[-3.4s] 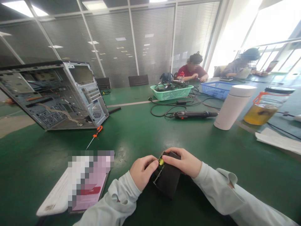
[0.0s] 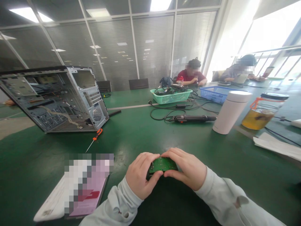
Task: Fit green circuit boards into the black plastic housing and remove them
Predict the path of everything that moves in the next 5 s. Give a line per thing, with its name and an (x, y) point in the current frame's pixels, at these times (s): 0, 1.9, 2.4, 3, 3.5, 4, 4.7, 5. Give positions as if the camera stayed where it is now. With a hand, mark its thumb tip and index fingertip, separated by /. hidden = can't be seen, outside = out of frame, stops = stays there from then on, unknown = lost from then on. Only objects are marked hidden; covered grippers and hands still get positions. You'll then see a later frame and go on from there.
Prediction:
black plastic housing: hidden hidden hidden (195, 163) (155, 159) (166, 159) (165, 159) (164, 158)
green circuit board with display: hidden hidden hidden (193, 158) (153, 157) hidden hidden (161, 154)
left hand: (160, 171)/(161, 156) (137, 149)/(143, 148) (137, 149)/(144, 148) (139, 150)/(145, 149) (139, 150)/(146, 148) (152, 159)/(156, 165) (147, 152)/(153, 157) (155, 160)/(153, 156)

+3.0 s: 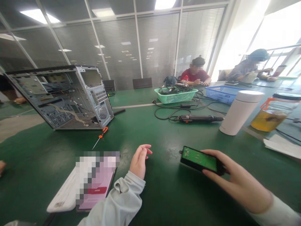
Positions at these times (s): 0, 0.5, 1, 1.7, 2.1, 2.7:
black plastic housing: (202, 163) (161, 158) (173, 158) (171, 158) (170, 157) (171, 176)
green circuit board with display: (200, 158) (160, 156) hidden hidden (167, 153) (162, 164)
left hand: (145, 148)/(151, 148) (145, 148)/(152, 147) (158, 158)/(162, 163) (154, 151)/(159, 156) (161, 159)/(159, 155) (154, 155)/(160, 158)
right hand: (207, 168)/(204, 153) (167, 163)/(162, 150) (174, 149)/(172, 162) (171, 147)/(172, 157) (175, 157)/(171, 145) (173, 161)/(167, 154)

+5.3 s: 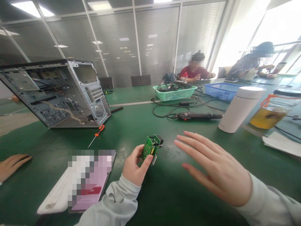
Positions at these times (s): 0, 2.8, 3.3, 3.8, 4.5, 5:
black plastic housing: hidden hidden hidden (209, 168) (165, 164) (165, 162)
green circuit board with display: hidden hidden hidden (206, 165) (184, 160) (172, 157)
left hand: (153, 155)/(150, 148) (148, 153)/(151, 153) (148, 153)/(151, 153) (148, 153)/(151, 153) (148, 150)/(156, 152) (150, 151)/(157, 154)

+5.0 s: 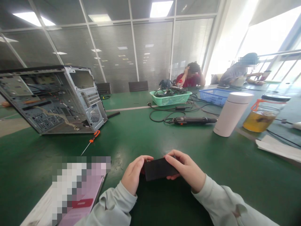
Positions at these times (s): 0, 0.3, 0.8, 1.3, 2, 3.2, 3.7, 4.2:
black plastic housing: (161, 168) (163, 164) (164, 176) (163, 178) (165, 196) (207, 173) hidden hidden
green circuit board with display: (168, 163) (161, 161) (159, 169) (158, 168) (155, 175) (133, 151) (138, 151) (151, 162)
left hand: (146, 157)/(153, 160) (155, 167)/(153, 162) (151, 159)/(149, 166) (154, 163)/(147, 173) (154, 166)/(154, 179) (129, 150)/(140, 149) (133, 152)/(141, 153) (150, 161)/(149, 157)
right hand: (164, 156)/(164, 160) (166, 159)/(165, 156) (164, 161)/(164, 155) (163, 162)/(163, 158) (159, 173)/(158, 165) (209, 183)/(208, 168) unknown

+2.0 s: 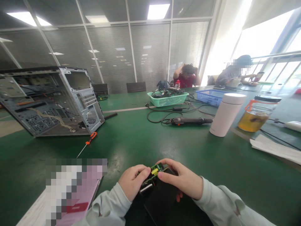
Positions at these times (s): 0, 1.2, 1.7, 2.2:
black plastic housing: (161, 198) (203, 173) hidden hidden
green circuit board with display: (152, 176) (130, 152) (135, 152) (147, 164)
left hand: (151, 167)/(151, 181) (126, 152)/(137, 151) (129, 154)/(138, 154) (146, 163)/(146, 159)
right hand: (156, 174)/(155, 166) (205, 183)/(204, 169) unknown

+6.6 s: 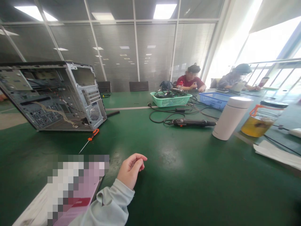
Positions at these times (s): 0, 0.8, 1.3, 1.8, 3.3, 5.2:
black plastic housing: hidden (153, 166) (157, 163) (160, 160) (166, 181) hidden
green circuit board with display: hidden (150, 164) hidden hidden (157, 170) (135, 152)
left hand: (143, 160)/(147, 161) (130, 152)/(137, 150) (131, 151)/(141, 149) (139, 154)/(146, 152) (151, 164)/(149, 172) (130, 149)/(143, 152)

